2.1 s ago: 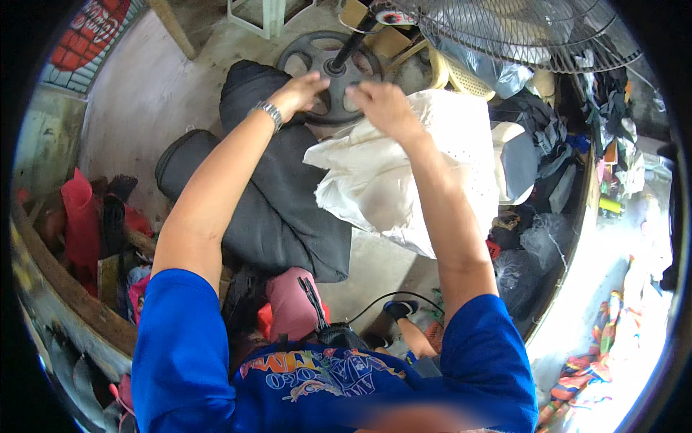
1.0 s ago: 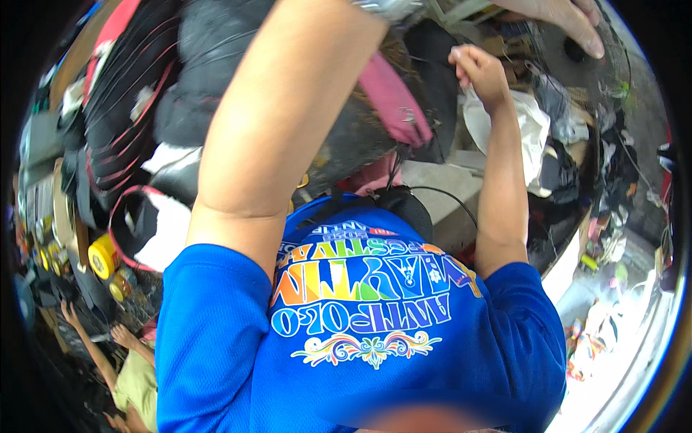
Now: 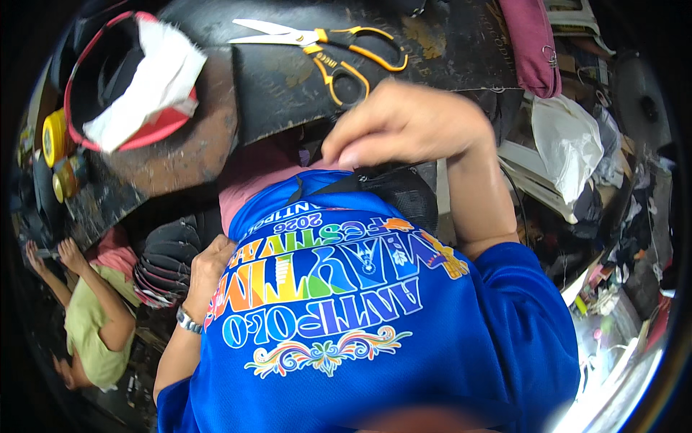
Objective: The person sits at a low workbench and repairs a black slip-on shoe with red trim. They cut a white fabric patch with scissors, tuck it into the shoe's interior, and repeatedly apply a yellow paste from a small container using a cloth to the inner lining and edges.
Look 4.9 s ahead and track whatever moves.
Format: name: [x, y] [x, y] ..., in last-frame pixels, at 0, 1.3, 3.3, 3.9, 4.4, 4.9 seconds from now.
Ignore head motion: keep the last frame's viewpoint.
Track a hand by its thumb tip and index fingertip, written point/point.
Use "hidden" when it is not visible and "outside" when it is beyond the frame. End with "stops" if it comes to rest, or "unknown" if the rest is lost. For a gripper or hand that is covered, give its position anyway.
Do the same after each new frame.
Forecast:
black shoe upper with red trim: [128, 81] [128, 81] [128, 81] [159, 70] [166, 64] [174, 59]
white fabric patch: [151, 84] [151, 84] [151, 84] [146, 112] [188, 112] [211, 90]
left hand: [236, 262]/[239, 246] [278, 244]/[283, 233] [117, 404]/[100, 407] [167, 120]/[126, 99] [173, 124]/[125, 96] [157, 115]/[150, 115]
right hand: [350, 166]/[335, 159] [345, 178]/[357, 159] unknown

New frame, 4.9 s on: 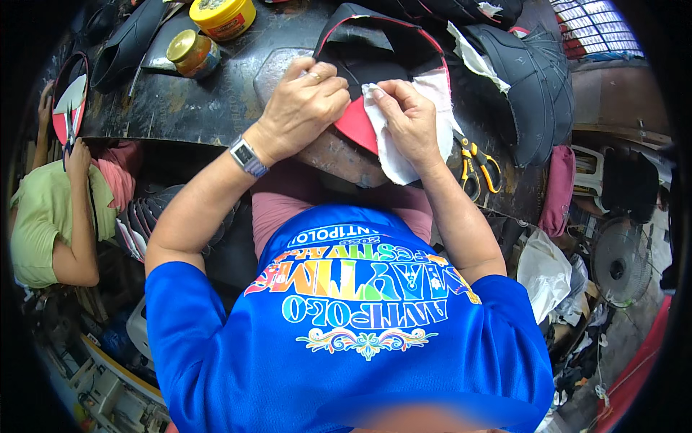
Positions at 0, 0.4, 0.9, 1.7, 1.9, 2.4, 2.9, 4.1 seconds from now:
black shoe upper with red trim: [381, 78] [371, 80] [368, 80] [368, 81] [368, 86] [375, 88] [376, 82] [382, 86]
white fabric patch: [411, 130] [403, 136] [394, 132] [391, 135] [379, 144] stops
yellow and black scissors: [469, 150] [469, 150] [469, 150] [469, 150] [469, 150] [470, 150] [476, 160] [459, 126]
left hand: [343, 101]/[339, 95] [351, 99]/[345, 83] [346, 80]/[344, 79] [337, 96]/[338, 86] [325, 99]/[332, 90] [409, 80]/[407, 63] [420, 67]/[415, 67] [313, 30]/[310, 19]
right hand: [374, 92]/[371, 93] [377, 97]/[372, 100] [350, 134]/[345, 111] [423, 93]/[429, 77] [417, 107]/[417, 99] [477, 165]/[482, 150] [483, 190]/[488, 179] [459, 164]/[458, 126]

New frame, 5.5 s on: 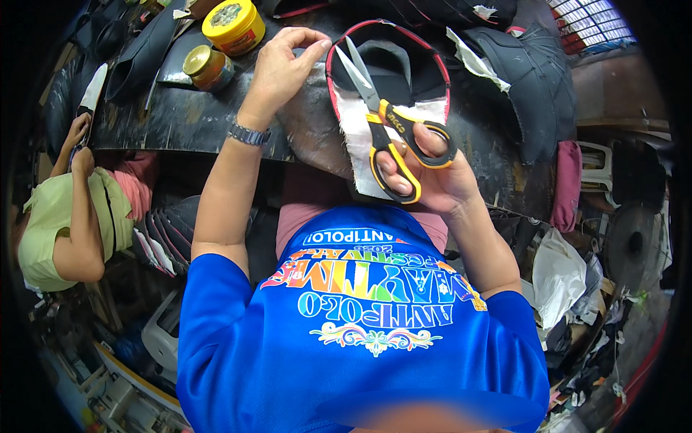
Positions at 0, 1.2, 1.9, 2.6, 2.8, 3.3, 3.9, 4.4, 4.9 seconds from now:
black shoe upper with red trim: [389, 92] [386, 93] [378, 97] stops
white fabric patch: [378, 143] [384, 146] [385, 156] stops
yellow and black scissors: [381, 113] hidden [476, 132] stops
left hand: [323, 48]/[319, 39] [401, 155]/[407, 114] [340, 107]/[337, 99] [339, 94]/[341, 88] [340, 108]/[336, 96] [335, 116]/[308, 90] [331, 115]/[319, 116] [330, 112]/[325, 102] [324, 113]/[317, 111]
right hand: [423, 121]/[374, 120] [449, 125]/[469, 95] [370, 153]/[366, 122] [356, 137]/[348, 127] [355, 132]/[351, 113] [350, 100]/[355, 99] [345, 101]/[351, 96] [349, 100]/[353, 98] [350, 97]/[352, 98]

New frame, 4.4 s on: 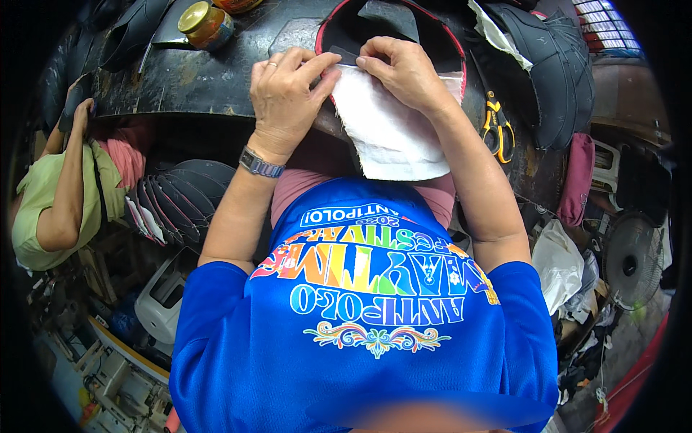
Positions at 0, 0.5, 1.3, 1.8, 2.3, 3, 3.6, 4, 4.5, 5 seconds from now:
black shoe upper with red trim: [391, 63] [389, 63] [386, 68] [386, 66] [387, 62] [399, 65] [405, 65] [441, 75] [397, 74] [393, 85]
yellow and black scissors: [493, 107] [493, 107] [493, 107] [493, 107] [493, 112] [425, 111] [497, 119] [501, 124] [514, 137] [514, 137]
left hand: [337, 72]/[332, 61] [330, 73]/[322, 71] [326, 71]/[339, 61] [360, 72]/[359, 66] [354, 56]/[356, 49] [365, 51]/[363, 44] [347, 68]/[368, 63] [390, 11]/outside [336, 39]/[354, 35] [342, 48]/[360, 40]
right hand: [358, 61]/[362, 60] [359, 59]/[361, 60] [381, 90]/[381, 86] [421, 119]/[421, 110] [497, 141]/[501, 117] [443, 145]/[442, 109] [500, 145]/[504, 123] [497, 111]/[471, 64] [458, 85]/[440, 67] [454, 98]/[442, 75]

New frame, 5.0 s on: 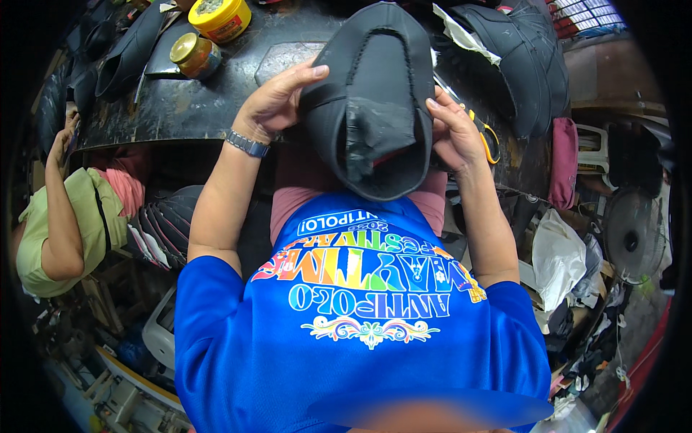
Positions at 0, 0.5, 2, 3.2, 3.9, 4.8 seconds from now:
black shoe upper with red trim: [372, 97] [369, 96] [392, 62] [369, 76] [361, 78] [352, 81]
white fabric patch: hidden hidden [457, 119] [386, 127] [372, 127] [367, 130]
left hand: [321, 68]/[337, 59] [321, 68]/[337, 66] [336, 106]/[362, 102] [319, 112]/[328, 106] [301, 103]/[303, 95] [308, 84]/[307, 78]
right hand: [430, 102]/[417, 82] [423, 95]/[421, 75] [513, 59]/[471, 55] [372, 115]/[367, 100] [361, 129]/[353, 103] [334, 139]/[316, 116]

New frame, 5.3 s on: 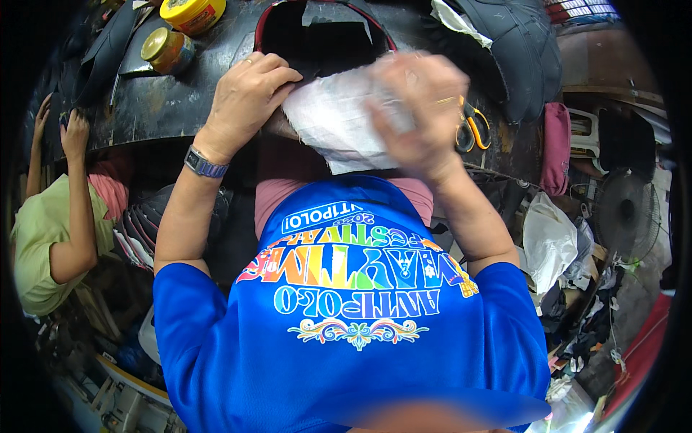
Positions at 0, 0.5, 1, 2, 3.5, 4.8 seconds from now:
yellow plastic tub: [194, 10] [194, 10] [194, 10] [194, 10] [194, 10] outside
small glass jar with gold lid: [169, 51] [169, 51] [169, 51] [169, 51] [169, 51] [174, 24]
left hand: [290, 84]/[297, 74] [345, 90]/[356, 64] [349, 104]/[372, 75] [347, 106]/[383, 87] [181, 47]/[116, 52] [192, 18]/[149, 11]
right hand: [371, 101]/[379, 63] [378, 79]/[383, 46] [384, 72]/[385, 55] [390, 66]/[396, 60] [436, 75]/[432, 67] outside

